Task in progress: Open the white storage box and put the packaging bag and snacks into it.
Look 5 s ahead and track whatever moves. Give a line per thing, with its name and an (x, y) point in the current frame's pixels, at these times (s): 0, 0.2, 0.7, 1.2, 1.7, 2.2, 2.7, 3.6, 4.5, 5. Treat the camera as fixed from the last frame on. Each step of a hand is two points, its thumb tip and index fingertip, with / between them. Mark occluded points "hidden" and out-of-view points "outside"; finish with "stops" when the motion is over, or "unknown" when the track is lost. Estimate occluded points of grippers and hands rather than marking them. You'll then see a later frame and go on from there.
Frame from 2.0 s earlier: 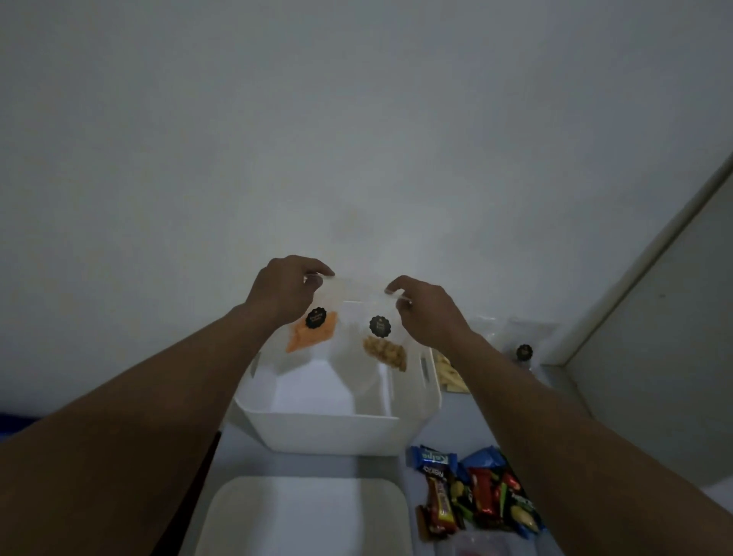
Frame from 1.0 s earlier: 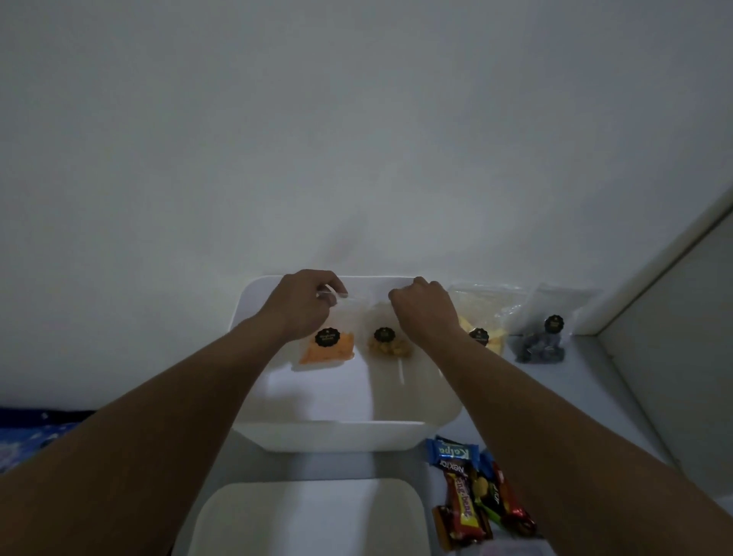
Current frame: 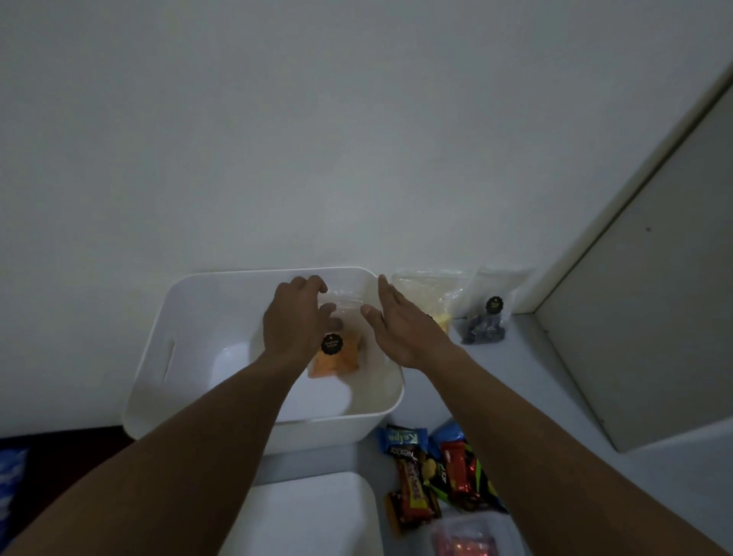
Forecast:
clear bag of yellow sticks: (429, 306) (429, 306) (429, 306) (443, 321) (447, 334) (459, 293) (270, 286) (242, 368) (331, 382) (348, 375)
clear bag of dark snacks: (488, 314) (488, 314) (488, 314) (492, 314) (500, 322) (532, 296) (400, 284) (333, 367) (340, 353) (340, 353)
left hand: (332, 304)/(323, 291) (342, 276)/(336, 269) (453, 286)/(442, 257) (424, 284)/(419, 272) (438, 297)/(452, 280) (437, 229)/(465, 206) (242, 183)/(278, 164) (223, 298)/(248, 284) (328, 329)/(329, 327) (334, 320)/(320, 303)
right hand: (365, 304)/(382, 275) (390, 300)/(403, 273) (511, 298)/(517, 261) (514, 289)/(509, 276) (524, 283)/(512, 279) (556, 247)/(525, 219) (433, 194)/(400, 167) (352, 313)/(337, 298) (359, 316)/(381, 288) (373, 317)/(395, 287)

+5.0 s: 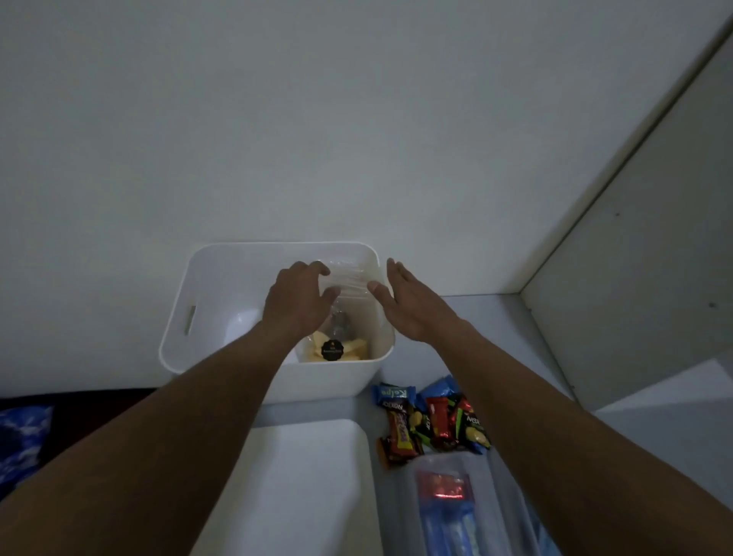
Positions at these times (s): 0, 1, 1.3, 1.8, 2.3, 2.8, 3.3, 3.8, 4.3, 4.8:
clear container with red and blue packets: (452, 516) (469, 542) (460, 530) (524, 500) (573, 514) (576, 511) (528, 415) (310, 284) (257, 300) (261, 326)
clear container with light blue packets: (541, 531) (541, 531) (541, 531) (541, 531) (541, 531) (561, 532) (520, 443) (314, 320) (259, 329) (261, 350)
left hand: (338, 285)/(325, 272) (454, 537)/(429, 489) outside/(423, 520) (514, 526)/(503, 487) (575, 547)/(547, 498) (584, 541)/(573, 472) (541, 450)/(496, 373) (271, 294)/(251, 235) (217, 298)/(210, 262) (227, 313)/(219, 280)
right hand: (371, 283)/(392, 260) (490, 521)/(482, 467) (493, 543)/(492, 483) (565, 522)/(560, 462) (619, 544)/(612, 482) (628, 535)/(626, 465) (612, 451)/(601, 363) (351, 294)/(356, 233) (259, 299)/(264, 265) (263, 321)/(282, 286)

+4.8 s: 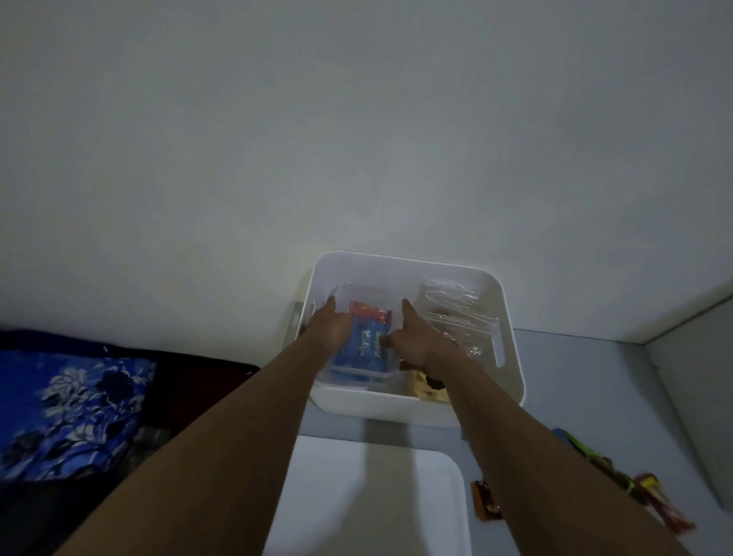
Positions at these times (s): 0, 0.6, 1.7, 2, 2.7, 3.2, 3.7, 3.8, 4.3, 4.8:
handful of red and blue snack packets: hidden hidden (519, 460) (512, 462) (559, 444) (437, 333) (437, 330) (447, 337) (490, 385) (490, 385)
handful of black and green snack packets: hidden hidden (599, 486) (600, 484) (666, 451) (537, 361) hidden hidden hidden hidden
handful of red and green snack packets: (567, 487) (567, 487) (567, 487) (567, 487) (567, 487) (567, 487) (567, 487) (567, 487) (567, 487) (565, 471)
left hand: (343, 323)/(336, 286) (364, 310)/(353, 302) (566, 476)/(544, 431) (553, 484)/(522, 454) (609, 471)/(579, 459) (473, 327)/(444, 321) (462, 339)/(440, 325) (472, 347)/(451, 327) (501, 398)/(472, 368) (585, 545)/(540, 479)
right hand: (382, 340)/(398, 304) (381, 325)/(388, 307) (570, 499)/(575, 441) (580, 486)/(577, 458) (632, 443)/(640, 439) (502, 355)/(511, 341) (498, 342)/(501, 332) (500, 345)/(506, 325) (536, 372)/(536, 342) (560, 467)/(567, 420)

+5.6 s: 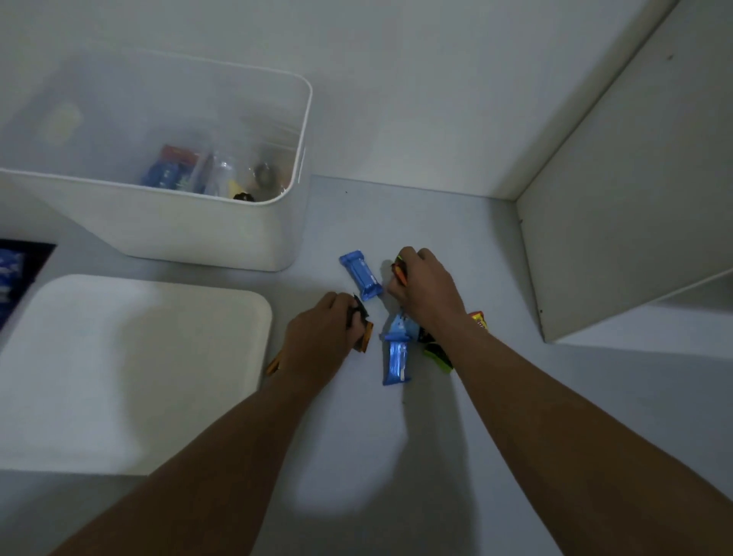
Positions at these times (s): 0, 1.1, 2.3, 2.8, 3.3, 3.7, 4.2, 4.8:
black and orange snack packets: (359, 324) (158, 97) (267, 187) (267, 187) (267, 187) (267, 187) (267, 187) hidden
handful of red and green snack packets: (401, 273) (255, 183) (227, 189) stops
brown and orange snack packet: (276, 365) (276, 365) hidden (335, 344) hidden hidden hidden hidden
blue wrapped snack bar: (396, 359) (396, 359) (396, 359) (389, 349) (380, 340) (367, 319) (210, 106) (230, 134)
black and green snack packet: (427, 331) (427, 331) (427, 331) (430, 325) (430, 315) (433, 310) (325, 118) (271, 189)
left hand: (357, 313)/(347, 313) (121, 57)/(125, 73) (347, 334)/(336, 286) (411, 359)/(390, 322) (386, 353)/(380, 334) (361, 341)/(364, 329) (201, 92)/(198, 75) (217, 100)/(217, 103)
right hand: (393, 278)/(404, 267) (212, 112)/(242, 108) (411, 289)/(437, 266) (425, 337)/(433, 303) (422, 334)/(437, 307) (443, 330)/(453, 324) (299, 117)/(318, 116) (263, 113)/(288, 134)

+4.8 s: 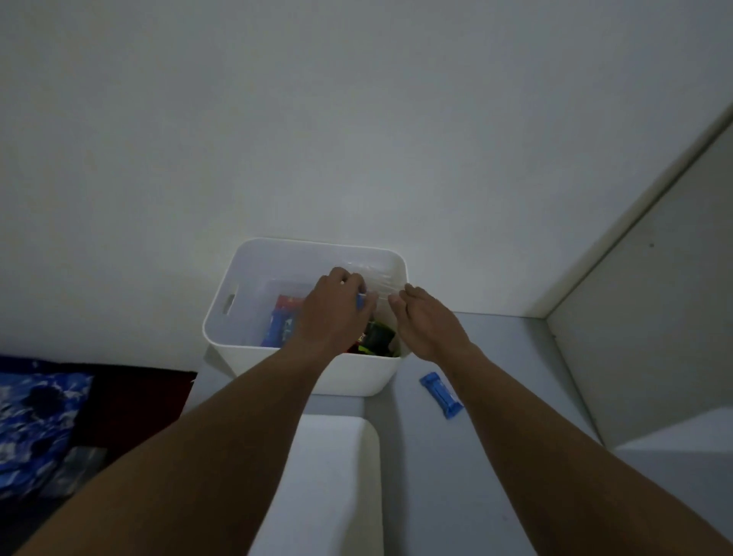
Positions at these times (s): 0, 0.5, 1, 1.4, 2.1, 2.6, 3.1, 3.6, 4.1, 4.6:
white box lid: (298, 493) (298, 493) (298, 493) (298, 493) (298, 493) (298, 493) (298, 493) (298, 493) (268, 515) (245, 508)
blue wrapped snack bar: (360, 302) (346, 321) (334, 339) (334, 339) hidden hidden hidden hidden hidden hidden
blue wrapped snack bar: (441, 394) (441, 394) (440, 390) (438, 407) (383, 300) (344, 301) (347, 327) stops
black and green snack packet: (512, 435) (512, 435) (506, 426) (499, 423) (442, 317) (379, 332) stops
left hand: (371, 291)/(362, 288) (420, 347)/(405, 318) (449, 422)/(445, 392) (443, 437)/(444, 433) (380, 328)/(383, 319) (329, 320)/(338, 312) (334, 346)/(327, 337) (232, 488)/(217, 437) (197, 539)/(158, 489) (116, 503)/(119, 499)
right hand: (396, 295)/(399, 298) (440, 321)/(448, 307) (500, 434)/(498, 420) (510, 430)/(495, 415) (451, 327)/(451, 322) (382, 328)/(403, 306) (389, 338)/(406, 310) (355, 470)/(392, 425) (337, 544)/(385, 496) (341, 541)/(385, 483)

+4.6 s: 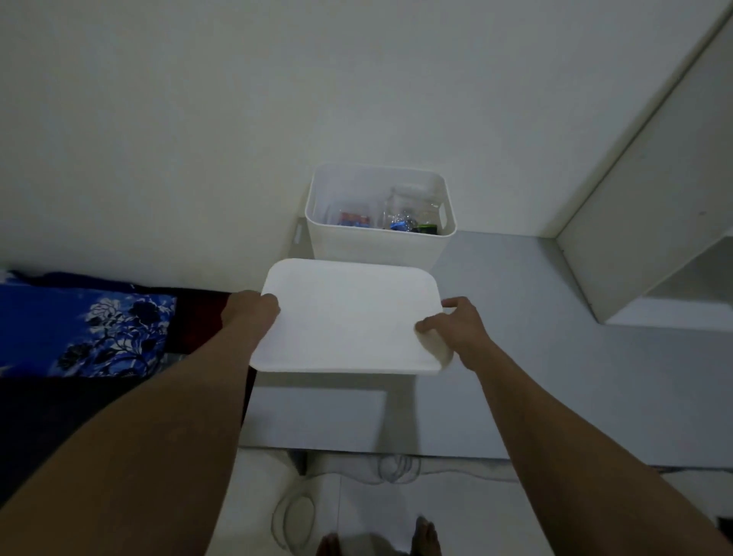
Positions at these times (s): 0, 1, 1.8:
white box lid: (350, 316) (393, 194) (381, 195)
left hand: (273, 306)/(269, 310) (332, 183)/(324, 182) (324, 195)/(308, 186)
right hand: (418, 325)/(442, 304) (451, 201)/(465, 205) (437, 201)/(458, 189)

